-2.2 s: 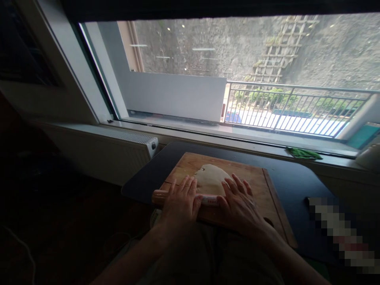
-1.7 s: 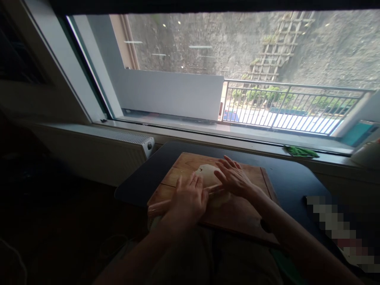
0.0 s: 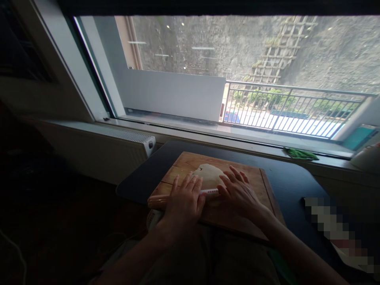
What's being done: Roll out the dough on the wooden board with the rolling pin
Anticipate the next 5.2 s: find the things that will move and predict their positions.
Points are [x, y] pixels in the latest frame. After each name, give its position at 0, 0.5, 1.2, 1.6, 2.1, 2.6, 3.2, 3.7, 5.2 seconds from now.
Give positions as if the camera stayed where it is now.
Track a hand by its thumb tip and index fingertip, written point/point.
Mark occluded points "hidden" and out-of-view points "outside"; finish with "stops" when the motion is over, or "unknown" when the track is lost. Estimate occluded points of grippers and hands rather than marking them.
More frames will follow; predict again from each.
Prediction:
wooden rolling pin: [198, 196] [197, 183] [195, 177] [196, 187] [193, 176] [191, 169] [192, 174] [191, 172] [195, 162]
left hand: [205, 193]/[204, 180] [197, 166]/[194, 162] [193, 156]/[190, 159] [195, 183]/[196, 175] [190, 164]/[188, 168] [184, 156]/[181, 161] [190, 170]/[188, 165] [190, 167]/[189, 165] [196, 155]/[194, 156]
right hand: [220, 186]/[219, 178] [215, 163]/[215, 163] [212, 152]/[214, 155] [213, 174]/[211, 172] [206, 160]/[207, 160] [201, 147]/[204, 153] [202, 158]/[203, 160] [200, 159]/[202, 159] [205, 157]/[209, 157]

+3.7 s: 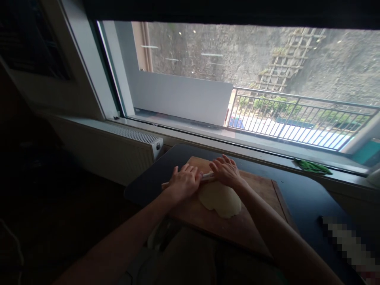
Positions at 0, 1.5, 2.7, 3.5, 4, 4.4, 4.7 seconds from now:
wooden rolling pin: [201, 178] [205, 168] [214, 168] [213, 166] [220, 176] [231, 183] [235, 178]
left hand: [201, 174]/[199, 171] [206, 161]/[203, 161] [219, 164]/[218, 162] [221, 161]/[218, 161] [221, 171]/[220, 165] [226, 172]/[224, 168] [235, 166]/[233, 167]
right hand: [211, 166]/[212, 166] [216, 164]/[219, 164] [229, 172]/[230, 169] [231, 170]/[231, 172] [245, 187]/[237, 184] [260, 201]/[253, 195] [252, 189]/[252, 183]

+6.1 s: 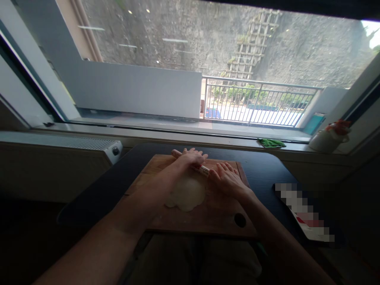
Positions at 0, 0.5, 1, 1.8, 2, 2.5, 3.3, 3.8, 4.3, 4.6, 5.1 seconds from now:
wooden rolling pin: [201, 169] [195, 174] [201, 171] [203, 175] [193, 181] [207, 181] [208, 183] [201, 182] [192, 181] [178, 172] [172, 176]
left hand: [207, 156]/[205, 157] [196, 164]/[196, 164] [206, 159]/[205, 160] [210, 161]/[209, 161] [193, 170]/[195, 165] [220, 163]/[217, 158] [219, 163]/[216, 159] [207, 167]/[204, 163] [184, 173]/[187, 168] [163, 175]/[165, 167] [159, 188]/[162, 176]
right hand: [211, 171]/[216, 165] [199, 200]/[204, 178] [208, 196]/[213, 177] [216, 212]/[216, 194] [209, 222]/[205, 202] [222, 224]/[216, 201] [223, 217]/[221, 198] [218, 210]/[214, 194] [217, 196]/[208, 182] [191, 159]/[193, 162] [170, 166]/[170, 164]

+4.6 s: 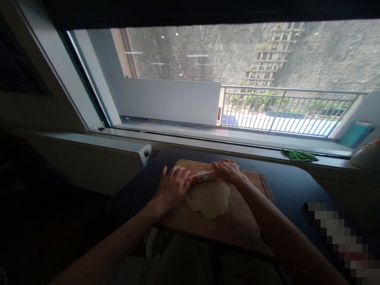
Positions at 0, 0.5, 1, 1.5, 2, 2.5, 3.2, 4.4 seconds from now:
wooden rolling pin: [202, 177] [198, 180] [193, 181] [186, 183] [183, 182] [188, 185] [186, 184] [192, 185]
left hand: [190, 179]/[191, 172] [187, 191]/[189, 180] [181, 191]/[183, 180] [174, 195]/[175, 185] [171, 194]/[170, 189] [179, 198]/[177, 192] [177, 194]/[174, 191] [182, 199]/[183, 191]
right hand: [215, 166]/[216, 169] [196, 171]/[195, 169] [193, 172]/[194, 170] [179, 169]/[183, 165] [171, 167]/[176, 165] [182, 173]/[183, 169] [179, 171]/[182, 165] [188, 182]/[189, 173]

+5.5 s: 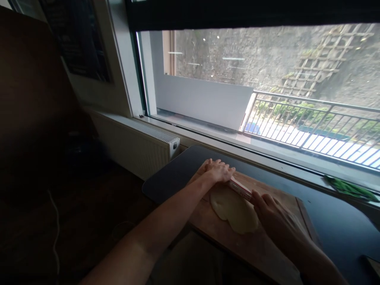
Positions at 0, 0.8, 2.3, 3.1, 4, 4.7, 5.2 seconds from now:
wooden rolling pin: [236, 187] [230, 202] [226, 202] [226, 189] [221, 180] [225, 178] [237, 181]
left hand: [233, 173]/[231, 174] [238, 173]/[230, 165] [229, 182]/[227, 181] [220, 161]/[217, 166] [218, 182]/[216, 179] [225, 183]/[223, 179] [231, 178]/[233, 174]
right hand: [260, 208]/[250, 194] [250, 247]/[238, 216] [248, 234]/[242, 214] [244, 203]/[241, 200] [236, 175]/[235, 173] [238, 177]/[240, 173] [257, 184]/[257, 183]

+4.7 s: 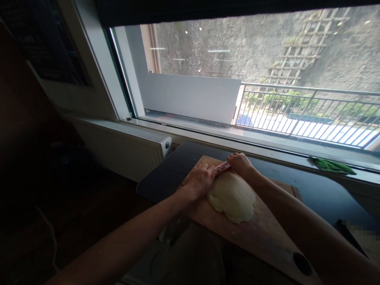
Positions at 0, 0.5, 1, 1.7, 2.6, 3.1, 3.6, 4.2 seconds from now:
wooden rolling pin: [217, 170] [229, 172] [230, 166] [231, 168] [233, 173] [233, 171] [235, 178] [227, 172]
left hand: [217, 175]/[216, 172] [223, 170]/[225, 166] [221, 168]/[225, 165] [223, 170]/[225, 167] [224, 172]/[221, 169] [224, 172]/[223, 168] [225, 176]/[224, 173] [219, 177]/[219, 173]
right hand: [230, 168]/[232, 164] [248, 172]/[248, 172] [249, 170]/[248, 170] [250, 171]/[248, 171] [236, 161]/[238, 168] [233, 169]/[236, 164] [235, 170]/[237, 165] [231, 160]/[232, 167]

